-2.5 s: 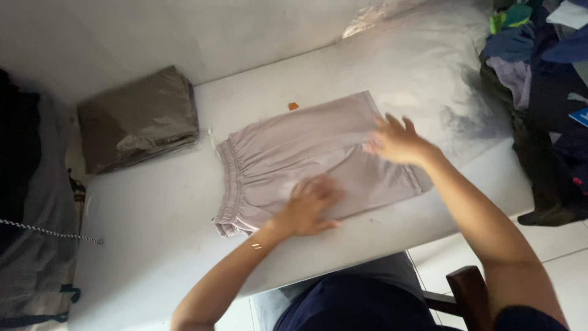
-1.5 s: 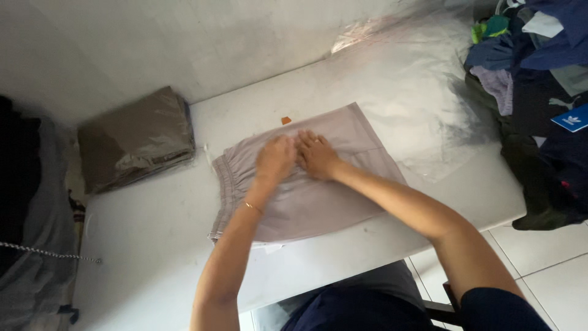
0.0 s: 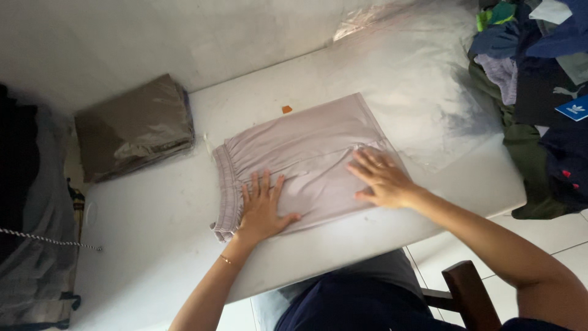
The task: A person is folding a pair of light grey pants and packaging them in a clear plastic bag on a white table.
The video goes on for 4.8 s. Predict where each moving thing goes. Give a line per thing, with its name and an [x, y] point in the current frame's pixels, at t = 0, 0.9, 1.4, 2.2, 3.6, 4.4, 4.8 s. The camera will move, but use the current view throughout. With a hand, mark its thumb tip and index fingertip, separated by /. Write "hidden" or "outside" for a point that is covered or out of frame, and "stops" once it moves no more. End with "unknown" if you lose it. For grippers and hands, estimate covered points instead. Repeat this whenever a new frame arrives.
light grey pants: [308, 167] [299, 168] [297, 174] [299, 181] [307, 196] [290, 153] [289, 147]
left hand: [301, 219]/[282, 176] [309, 228]/[317, 220] [292, 233]/[302, 230] [283, 217]/[285, 225] [187, 207]/[170, 201] [224, 141]/[209, 135] [229, 140]/[204, 131]
right hand: [355, 196]/[348, 166] [294, 123]/[286, 112] [298, 125]/[296, 125] [299, 131]/[288, 115] [402, 139]/[385, 123] [330, 123]/[343, 108] [329, 121]/[333, 114]

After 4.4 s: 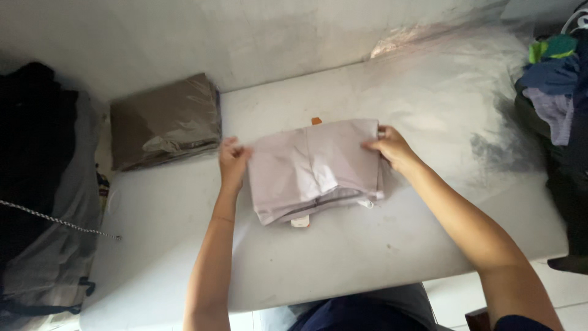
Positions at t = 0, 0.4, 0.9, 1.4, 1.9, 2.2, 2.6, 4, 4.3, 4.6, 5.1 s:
light grey pants: [315, 168] [314, 162] [317, 167] [326, 181] [329, 179] [325, 181] stops
left hand: [250, 148]/[236, 140] [256, 149]/[232, 136] [267, 170]/[251, 142] [280, 182]/[269, 156] [274, 173]/[244, 145] [321, 177]/[312, 152] [293, 177]/[276, 156] [294, 199]/[300, 189] [296, 197]/[300, 188] [298, 201]/[303, 192] [301, 209]/[303, 202]
right hand: [360, 143]/[374, 128] [359, 140]/[363, 133] [361, 150]/[385, 143] [369, 148]/[388, 145] [383, 132]/[392, 122] [321, 165]/[322, 144] [358, 148]/[368, 124] [360, 206]/[357, 203] [337, 240]/[332, 221] [336, 215]/[331, 213] [338, 216]/[338, 211]

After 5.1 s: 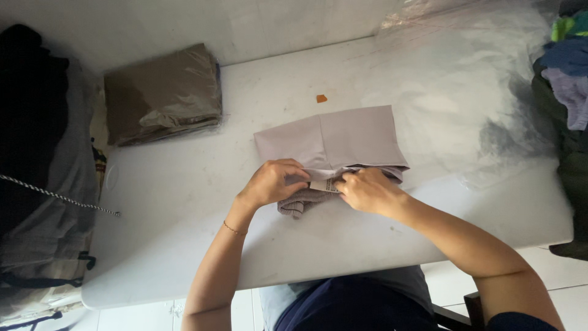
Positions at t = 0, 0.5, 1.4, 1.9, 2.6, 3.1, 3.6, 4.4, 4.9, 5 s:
light grey pants: [328, 154] [327, 156] [328, 154] [328, 151] [331, 151] [329, 158] [330, 161] [333, 169] [342, 187] [341, 184]
left hand: [305, 186]/[309, 178] [302, 195]/[323, 179] [331, 164]/[330, 159] [334, 170]/[333, 161] [338, 188]/[341, 178] [336, 203]/[327, 166] [295, 224]/[309, 200] [278, 162]/[260, 133] [295, 158]/[280, 135] [329, 168]/[319, 146]
right hand: [342, 194]/[342, 190] [353, 189]/[359, 192] [374, 185]/[375, 187] [347, 173]/[351, 174] [353, 219]/[359, 218] [344, 162]/[347, 135] [394, 190]/[377, 165] [401, 146]/[400, 121] [372, 142]/[379, 121] [346, 159]/[345, 146]

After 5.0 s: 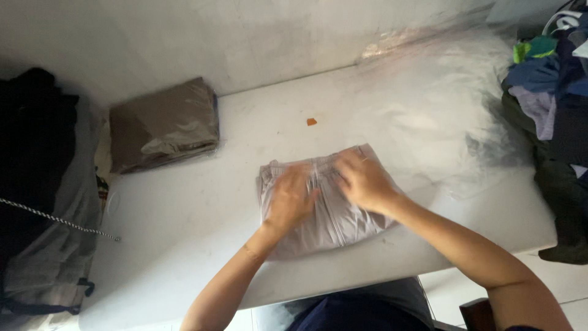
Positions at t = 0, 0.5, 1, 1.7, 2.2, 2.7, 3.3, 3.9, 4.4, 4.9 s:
light grey pants: [329, 202] [329, 202] [329, 202] [329, 202] [329, 202] [329, 202] [329, 202] [329, 202] [332, 198] [343, 193]
clear plastic bag: hidden hidden [459, 127] [330, 181] [321, 183] [318, 168] [291, 191] [283, 192] [270, 191] [270, 191]
left hand: [320, 187]/[309, 167] [323, 199]/[313, 173] [323, 198]/[313, 172] [313, 190]/[309, 172] [308, 192]/[310, 186] [292, 182]/[290, 177] [235, 176]/[216, 168] [246, 220]/[248, 171] [330, 242]/[322, 220] [311, 227]/[281, 212]
right hand: [336, 178]/[334, 166] [336, 188]/[340, 159] [401, 141]/[410, 125] [319, 218]/[324, 188] [351, 170]/[362, 143] [368, 148]/[372, 144] [359, 169]/[363, 167] [374, 182]/[386, 170] [367, 183]/[370, 161] [386, 176]/[374, 160]

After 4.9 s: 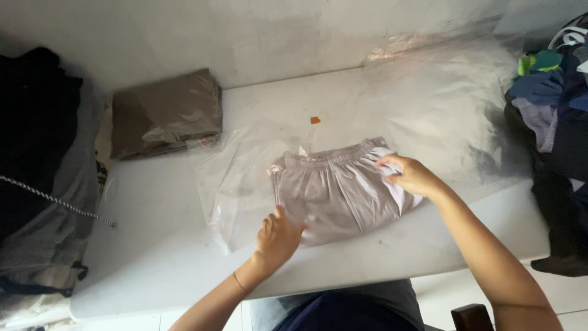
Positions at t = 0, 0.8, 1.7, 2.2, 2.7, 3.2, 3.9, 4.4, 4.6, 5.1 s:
light grey pants: [342, 193] [340, 180] [403, 167] [401, 162] [380, 180] [345, 200] [326, 190] [321, 185] [339, 185] [323, 189]
clear plastic bag: [271, 188] [271, 188] [268, 177] [265, 176] [262, 172] [261, 171] [263, 159] [260, 161] [269, 155] [258, 183]
left hand: [307, 225]/[278, 208] [370, 213]/[381, 207] [312, 201]/[308, 173] [336, 201]/[326, 197] [314, 180]/[313, 181] [315, 181]/[313, 180] [332, 199]/[332, 198] [344, 205]/[341, 205] [353, 217]/[351, 217] [347, 212]/[346, 211]
right hand: [385, 179]/[375, 162] [333, 216]/[353, 187] [417, 162]/[426, 155] [422, 165]/[426, 158] [389, 177]/[380, 164] [355, 196]/[347, 196] [338, 192]/[336, 189] [322, 202]/[322, 196] [315, 210]/[311, 198] [336, 202]/[332, 174]

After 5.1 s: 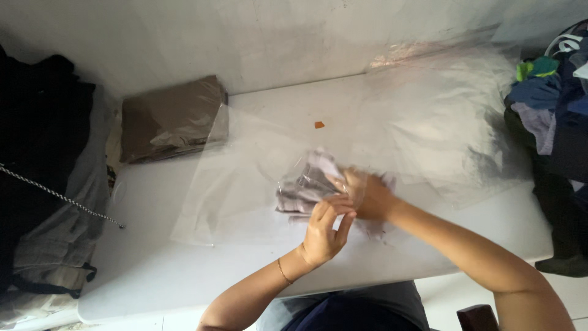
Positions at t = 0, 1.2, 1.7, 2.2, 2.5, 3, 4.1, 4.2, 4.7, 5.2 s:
light grey pants: [329, 191] [328, 212] [326, 215] [310, 224] [318, 232] [308, 227] [323, 208] [325, 208] [333, 211] [331, 210]
clear plastic bag: [268, 182] [287, 209] [284, 210] [276, 216] [276, 219] [276, 202] [306, 185] [310, 185] [327, 194] [324, 199]
left hand: [355, 211]/[353, 210] [357, 215]/[338, 184] [318, 183]/[318, 170] [336, 193]/[342, 170] [318, 185]/[317, 161] [348, 192]/[358, 171] [371, 213]/[383, 195] [380, 217]/[390, 198] [358, 306]/[363, 301] [365, 285]/[346, 247]
right hand: [341, 205]/[337, 177] [367, 192]/[368, 186] [359, 209]/[362, 194] [348, 217]/[352, 205] [351, 222]/[348, 206] [353, 228]/[351, 219] [364, 220]/[364, 202] [360, 217]/[361, 200] [351, 267]/[340, 254] [340, 235]/[326, 225]

